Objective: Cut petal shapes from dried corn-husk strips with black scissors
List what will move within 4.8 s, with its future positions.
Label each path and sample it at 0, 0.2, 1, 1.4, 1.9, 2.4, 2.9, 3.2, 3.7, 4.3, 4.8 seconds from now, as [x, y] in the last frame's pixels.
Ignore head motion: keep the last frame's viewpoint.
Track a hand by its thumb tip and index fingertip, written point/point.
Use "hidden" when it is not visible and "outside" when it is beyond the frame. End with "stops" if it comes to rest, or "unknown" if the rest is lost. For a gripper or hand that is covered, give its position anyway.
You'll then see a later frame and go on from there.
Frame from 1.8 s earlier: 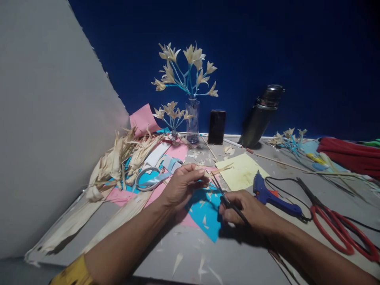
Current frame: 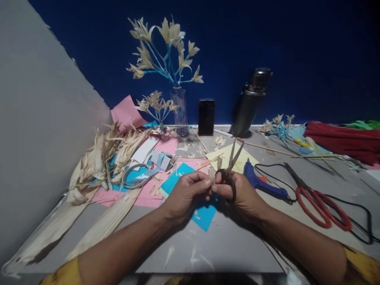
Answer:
black scissors: [229, 171] [225, 172] [228, 172] [231, 168] [231, 168] [229, 169] [229, 169] [231, 171] [230, 163] [211, 187] [211, 187]
small corn-husk piece: [211, 177] [210, 180] [214, 189] [215, 193] [217, 193] [217, 197] [218, 199] [216, 188] [205, 171] [199, 167] [199, 168]
left hand: [213, 182]/[209, 187] [212, 181]/[207, 188] [218, 194]/[211, 197] [216, 199]/[209, 200] [216, 198]/[209, 200] [219, 203]/[210, 203] [219, 205]/[210, 204] [217, 195]/[209, 196] [208, 178]/[201, 181] [203, 175]/[197, 176] [203, 175]/[198, 177]
right hand: [210, 190]/[218, 183] [208, 194]/[215, 187] [213, 190]/[217, 185] [220, 187]/[222, 188] [222, 191]/[221, 186] [221, 193]/[220, 187] [221, 192]/[221, 186] [215, 192]/[217, 187] [222, 173]/[218, 183] [210, 198]/[209, 214] [204, 203]/[215, 219]

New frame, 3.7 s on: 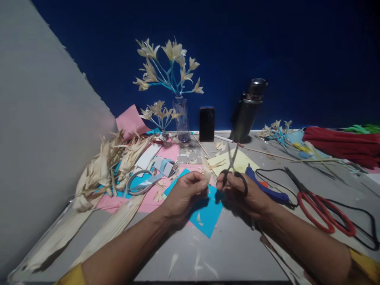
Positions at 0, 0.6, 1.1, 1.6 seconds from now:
black scissors: [232, 169] [214, 192] [214, 192] [218, 190]
left hand: [211, 183]/[204, 186] [206, 180]/[200, 182] [206, 180]/[200, 182] [201, 182]/[196, 181]
right hand: [224, 178]/[220, 188] [212, 203]/[212, 219] [207, 208]/[219, 224] [213, 197]/[221, 220]

